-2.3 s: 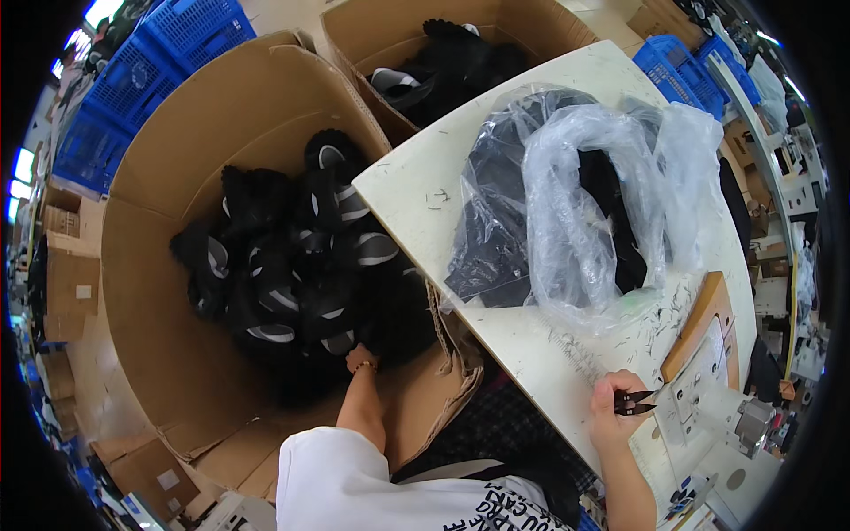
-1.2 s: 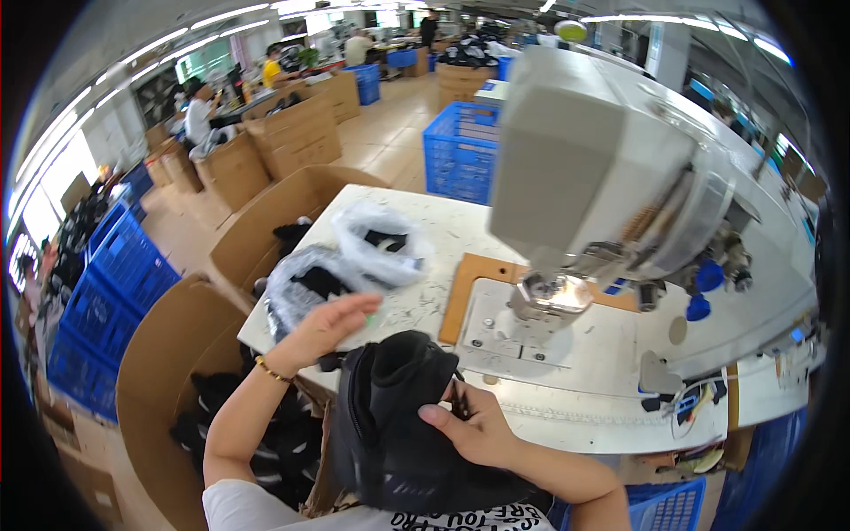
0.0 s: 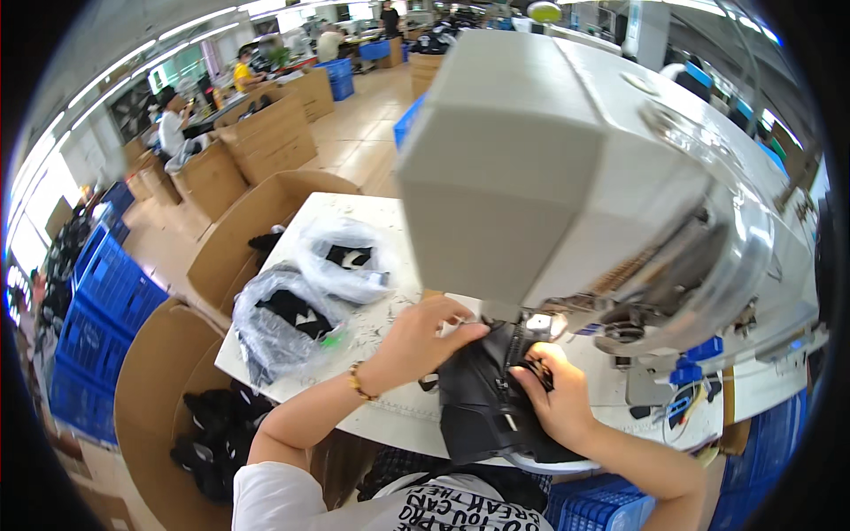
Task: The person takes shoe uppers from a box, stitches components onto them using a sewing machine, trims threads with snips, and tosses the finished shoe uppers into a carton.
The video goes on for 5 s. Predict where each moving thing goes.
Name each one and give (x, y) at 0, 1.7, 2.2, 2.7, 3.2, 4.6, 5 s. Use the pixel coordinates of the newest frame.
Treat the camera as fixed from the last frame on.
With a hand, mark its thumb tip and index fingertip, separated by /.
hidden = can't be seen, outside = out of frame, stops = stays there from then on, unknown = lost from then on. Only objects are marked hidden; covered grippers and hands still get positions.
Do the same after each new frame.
black shoe upper: (491, 401) (495, 430) (500, 433) (501, 433) (507, 428) (502, 443) (508, 438)
left hand: (477, 329)/(462, 318) (483, 367)/(506, 351) (488, 369)/(506, 355) (488, 368)/(507, 353) (487, 359)/(508, 337) (487, 352)/(498, 329) (492, 339)/(488, 334)
right hand: (519, 374)/(534, 360) (523, 389)/(522, 386) (541, 376)/(514, 374) (502, 400)/(516, 381) (513, 383)/(533, 381) (525, 394)/(523, 392) (535, 384)/(529, 379)

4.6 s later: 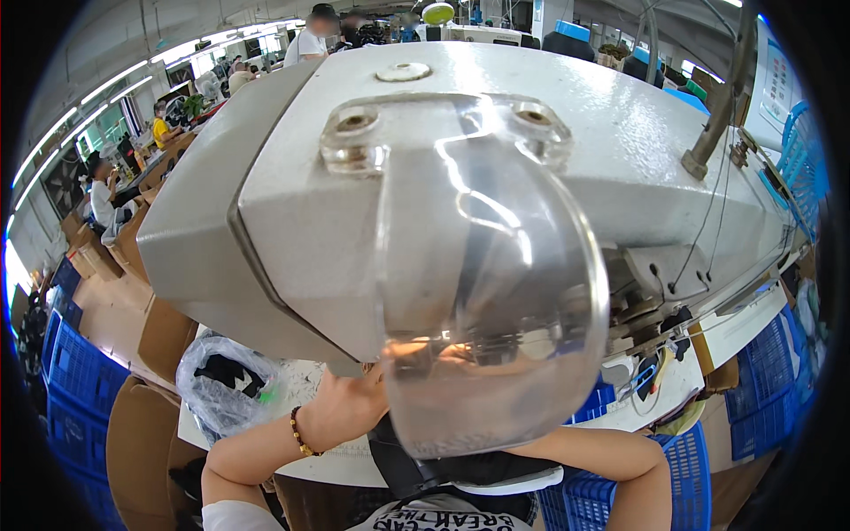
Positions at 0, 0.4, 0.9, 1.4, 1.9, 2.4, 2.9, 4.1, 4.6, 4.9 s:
black thread snips: hidden hidden hidden (450, 459) (437, 427) (426, 432) (330, 421) (322, 415) (315, 424) (348, 419)
black shoe upper: (445, 467) (444, 464) (441, 450) (424, 469) (427, 481) (406, 466) (371, 474) (367, 457) (366, 460) (255, 392)
left hand: (401, 385)/(405, 361) (399, 372)/(393, 368) (388, 375)/(394, 360) (374, 404)/(376, 385) (372, 442)/(374, 436) (326, 419)/(294, 406) (307, 442)/(290, 437) (284, 433)/(306, 413) (280, 428)/(301, 431) (121, 358)/(155, 366)
right hand: (462, 413)/(460, 410) (463, 404)/(456, 401) (465, 384)/(460, 386) (416, 467)/(418, 451) (410, 434)/(436, 410) (379, 436)/(400, 437) (316, 440)/(296, 406) (321, 426)/(311, 407) (310, 428)/(304, 416) (338, 428)/(337, 407)

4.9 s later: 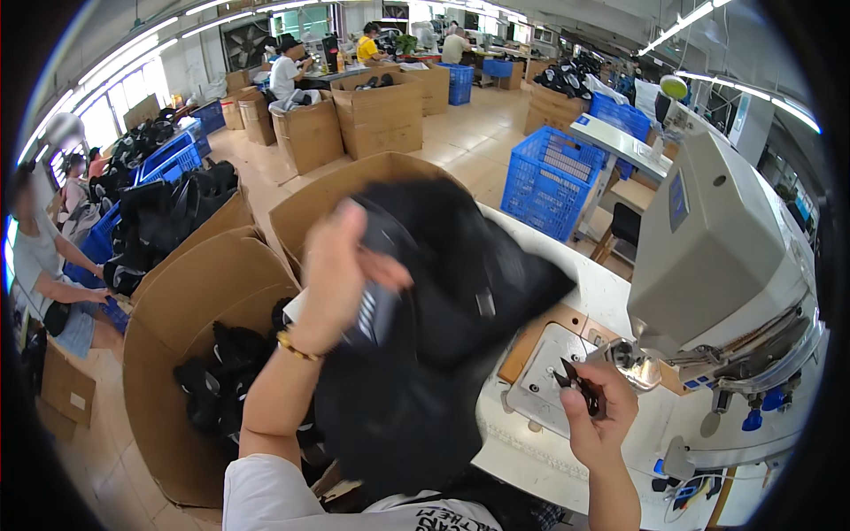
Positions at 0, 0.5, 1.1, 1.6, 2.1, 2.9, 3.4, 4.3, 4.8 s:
black thread snips: (580, 386) (462, 395) (460, 380) (454, 380) (418, 386) (459, 387) (488, 387) (482, 396) (610, 437)
black shoe upper: (418, 319) (340, 226) stops
black shoe upper: hidden hidden (315, 437) (276, 395) (216, 334) (439, 453) (420, 447) (408, 444) (545, 467)
left hand: (354, 203)/(379, 237) (257, 280)/(254, 275) (312, 453)/(315, 461) (252, 400)/(261, 401) (165, 326)/(187, 305) (479, 438)/(465, 383) (405, 416)/(405, 408) (380, 421)/(388, 386) (560, 404)/(561, 399)
right hand: (564, 391)/(575, 372) (440, 397)/(441, 385) (445, 373)/(446, 381) (433, 374)/(435, 384) (396, 378)/(391, 382) (479, 410)/(475, 395) (448, 398)/(456, 382) (445, 412)/(455, 383) (586, 428)/(583, 428)

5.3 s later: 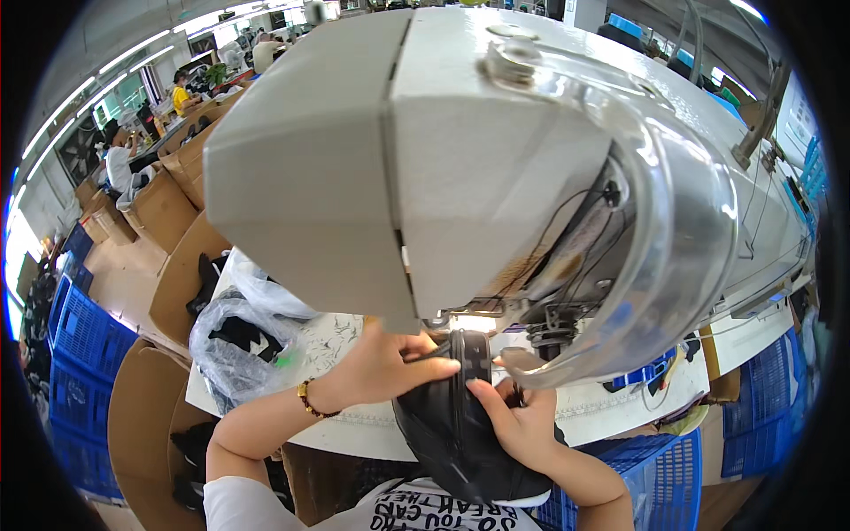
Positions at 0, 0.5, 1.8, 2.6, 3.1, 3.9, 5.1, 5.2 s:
black thread snips: (515, 394) (491, 363) (497, 382) hidden hidden hidden hidden hidden
black shoe upper: (465, 427) (440, 416) (448, 424) (462, 442) (472, 435) (476, 433) stops
left hand: (446, 364)/(421, 367) (440, 328)/(425, 305) (423, 378)/(419, 342) (425, 372)/(447, 357) (428, 370)/(447, 351) (422, 365)/(445, 341) (413, 352)/(445, 332) (411, 349)/(444, 331)
right hand: (479, 385)/(501, 363) (462, 360)/(483, 367) (464, 376)/(480, 376) (455, 390)/(476, 395) (459, 388)/(474, 386) (456, 374)/(472, 374) (488, 376)/(488, 379) (489, 373)/(488, 375)

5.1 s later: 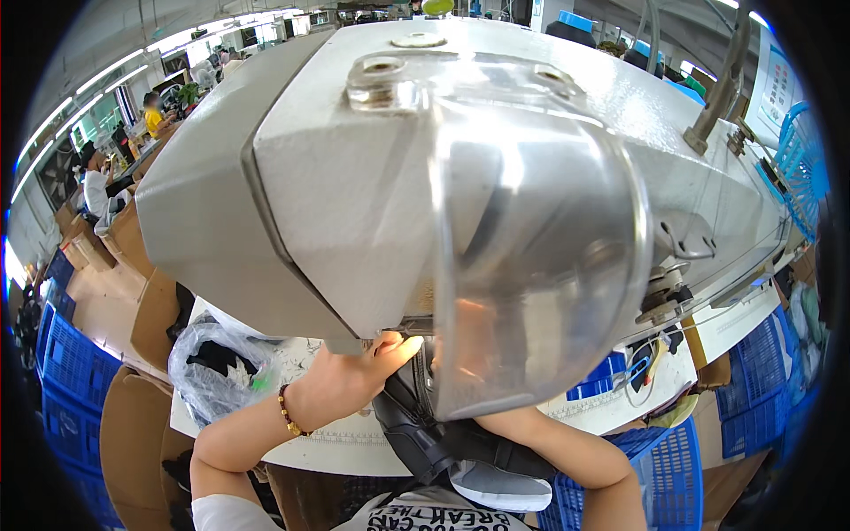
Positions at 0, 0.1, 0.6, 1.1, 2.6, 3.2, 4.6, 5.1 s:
black thread snips: hidden hidden hidden hidden (366, 421) (349, 405) (289, 423) (291, 431)
black shoe upper: (452, 441) (452, 438) (446, 431) (441, 421) (419, 456) (423, 458) (185, 311) (185, 311)
left hand: (381, 367)/(411, 345) (379, 363)/(410, 344) (382, 351)/(401, 343) (380, 346)/(390, 343) (299, 429)/(317, 431) (296, 441)/(321, 435) (266, 483)/(267, 488) (318, 475)/(324, 481)
right hand: (459, 386)/(459, 390) (460, 383)/(459, 385) (455, 362)/(450, 356) (452, 356)/(445, 348) (342, 425)/(357, 410) (327, 419)/(335, 404) (275, 430)/(283, 431) (280, 437)/(295, 442)

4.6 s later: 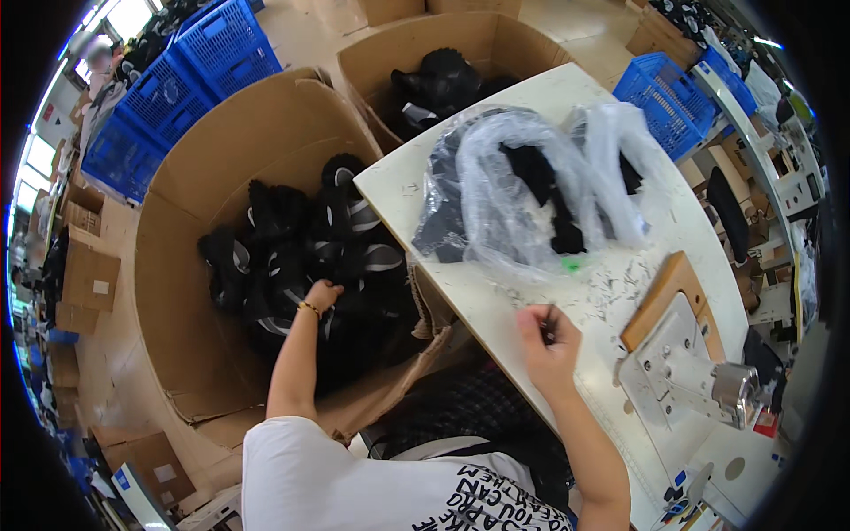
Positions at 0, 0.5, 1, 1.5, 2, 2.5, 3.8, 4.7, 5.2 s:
black thread snips: (549, 327) (563, 348) (563, 334) (625, 482) (693, 464) (710, 435) (726, 427) hidden hidden
black shoe upper: hidden (350, 308) (333, 293) (484, 463) (664, 477) (681, 449) (687, 433) (674, 473) (666, 479)
left hand: (342, 288)/(335, 291) (389, 314)/(384, 321) (270, 262)/(287, 261) (411, 281)/(436, 271) (694, 444)/(687, 407) (727, 392)/(738, 349) (501, 196)/(510, 183) (710, 412)/(727, 410) (707, 415)/(720, 415)
right hand: (523, 317)/(522, 322) (533, 337)/(533, 350) (529, 324)/(522, 334) (581, 517)/(566, 488) (693, 456)/(675, 463) (709, 420)/(712, 418) (718, 417)/(724, 420) (697, 431)/(698, 433) (691, 433)/(701, 397)

